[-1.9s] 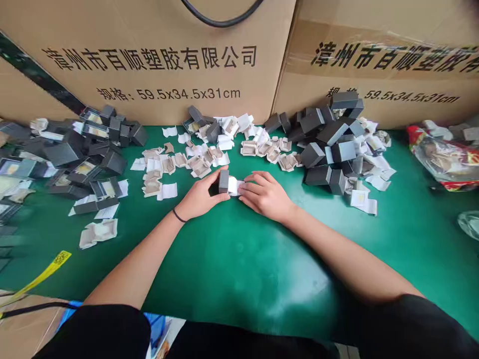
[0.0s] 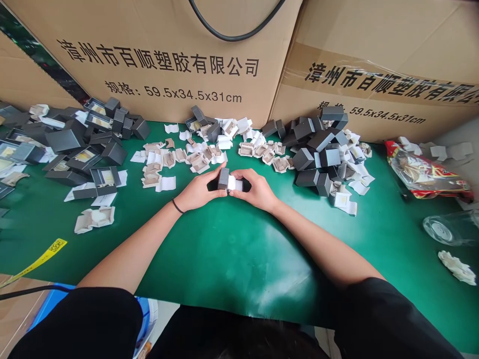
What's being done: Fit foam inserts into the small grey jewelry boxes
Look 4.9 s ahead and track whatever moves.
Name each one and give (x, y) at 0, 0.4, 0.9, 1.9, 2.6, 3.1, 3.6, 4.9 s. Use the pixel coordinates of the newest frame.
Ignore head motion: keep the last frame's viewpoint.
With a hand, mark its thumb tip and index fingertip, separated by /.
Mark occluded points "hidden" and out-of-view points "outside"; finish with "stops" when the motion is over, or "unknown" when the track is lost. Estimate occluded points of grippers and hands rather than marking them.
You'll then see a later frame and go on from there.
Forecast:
grey jewelry box: (228, 182) (227, 182) (223, 182) (223, 183) (225, 181) (234, 196) (232, 188) (235, 183)
left hand: (229, 193)/(224, 162) (228, 193)/(225, 162) (228, 193)/(227, 164) (227, 195)/(229, 165) (225, 192)/(229, 169) (226, 198)/(239, 175) (236, 188)/(236, 192) (237, 192)/(234, 177)
right hand: (230, 193)/(231, 177) (229, 194)/(226, 180) (228, 193)/(225, 190) (228, 194)/(225, 196) (229, 205)/(224, 195) (236, 191)/(239, 205) (239, 183)/(239, 195) (234, 191)/(235, 186)

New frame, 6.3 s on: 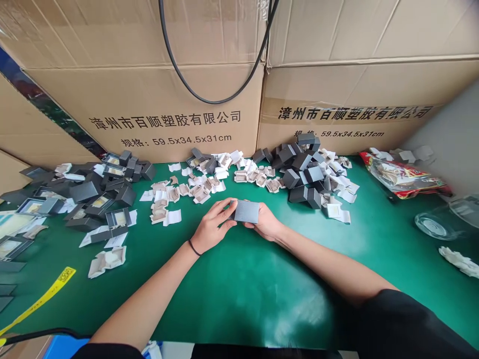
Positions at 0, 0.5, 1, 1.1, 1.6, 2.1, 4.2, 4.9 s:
grey jewelry box: (247, 211) (248, 206) (290, 187) (307, 182) (324, 176) hidden (315, 184) (315, 184)
left hand: (234, 222)/(237, 204) (235, 217)/(240, 198) (273, 200)/(281, 178) (291, 192)/(300, 174) (307, 179)/(326, 170) (276, 214)/(287, 209) outside (217, 192)/(221, 205)
right hand: (240, 215)/(243, 214) (241, 216)/(242, 202) (277, 198)/(278, 189) (295, 191)/(296, 184) (327, 186)/(328, 184) (305, 199)/(295, 188) (264, 217)/(256, 218) (203, 161)/(192, 148)

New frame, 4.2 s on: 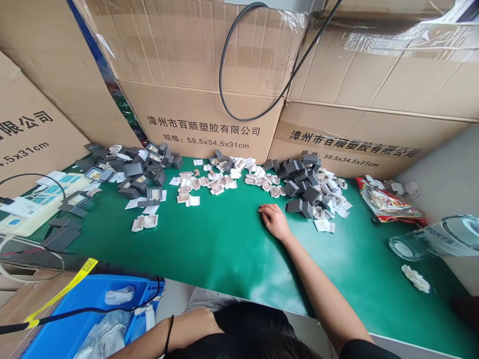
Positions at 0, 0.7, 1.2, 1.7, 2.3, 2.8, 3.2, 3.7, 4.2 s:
grey jewelry box: (226, 166) (222, 159) (219, 161) (222, 189) (224, 190) (234, 194) stops
white paper hinge liner: hidden hidden hidden (232, 182) (244, 179) (236, 184) (233, 188) stops
left hand: (227, 342)/(218, 352) (232, 187)/(234, 197) (218, 175)/(230, 185) (217, 177)/(229, 181) (220, 177)/(229, 176) (228, 180)/(232, 177) (229, 181)/(233, 180) stops
right hand: (265, 213)/(258, 213) (225, 161)/(218, 149) (222, 159)/(221, 151) (238, 177)/(239, 182) (249, 178)/(250, 181) (245, 181)/(242, 183) (240, 183)/(237, 185) (237, 186)/(234, 187) (236, 186)/(234, 185)

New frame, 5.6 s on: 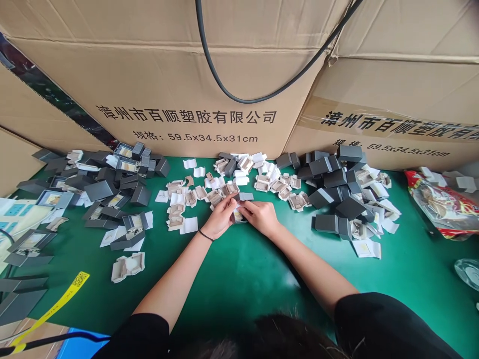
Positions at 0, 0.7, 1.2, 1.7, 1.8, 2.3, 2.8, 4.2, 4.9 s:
grey jewelry box: (241, 208) (241, 207) (241, 208) (240, 208) (242, 208) (241, 210) (236, 206) (238, 208) (211, 233)
white paper hinge liner: (238, 203) (238, 206) (239, 209) (238, 209) (239, 209) (237, 206) (235, 204) (235, 206) (209, 229)
left hand: (235, 198)/(240, 192) (235, 197)/(240, 191) (239, 202)/(242, 194) (240, 205)/(243, 196) (240, 205)/(242, 195) (240, 208)/(242, 197) (235, 203)/(237, 192) (238, 209)/(238, 194) (213, 229)/(218, 220)

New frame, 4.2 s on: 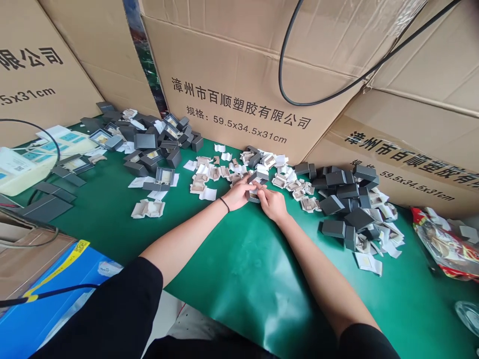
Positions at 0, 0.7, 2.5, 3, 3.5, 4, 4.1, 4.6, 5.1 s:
grey jewelry box: (256, 189) (230, 200) (256, 213) (252, 215) (250, 199) stops
white paper hinge liner: (254, 186) (229, 196) (255, 210) (251, 213) (249, 197) stops
left hand: (257, 188)/(261, 176) (233, 196)/(239, 191) (253, 204)/(267, 206) (251, 203)/(264, 206) (248, 187)/(260, 187) (251, 189)/(261, 193) (251, 188)/(261, 193) (254, 193)/(260, 187) (255, 207)/(261, 189)
right hand: (258, 191)/(255, 182) (265, 181)/(256, 187) unknown

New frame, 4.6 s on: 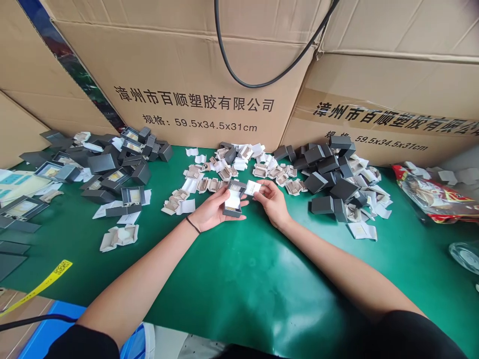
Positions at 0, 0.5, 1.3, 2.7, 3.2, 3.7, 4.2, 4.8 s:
grey jewelry box: (234, 199) (231, 201) (229, 201) (241, 204) (242, 204) (241, 201) (215, 184) (213, 186)
white foam insert: (252, 188) (252, 189) (253, 190) (248, 194) (242, 200) (239, 199) (213, 186) (212, 188)
left hand: (231, 192)/(238, 184) (236, 206)/(240, 186) (235, 208)/(241, 191) (235, 193)/(247, 194) (236, 194)/(244, 196) (234, 193)/(242, 194) (206, 178)/(221, 173) (202, 178)/(219, 175)
right hand: (254, 192)/(258, 184) (254, 194)/(257, 186) (257, 195)/(256, 186) (258, 194)/(250, 187) (252, 199)/(244, 196) (250, 203)/(240, 192) (256, 199)/(241, 191) (233, 199)/(236, 176)

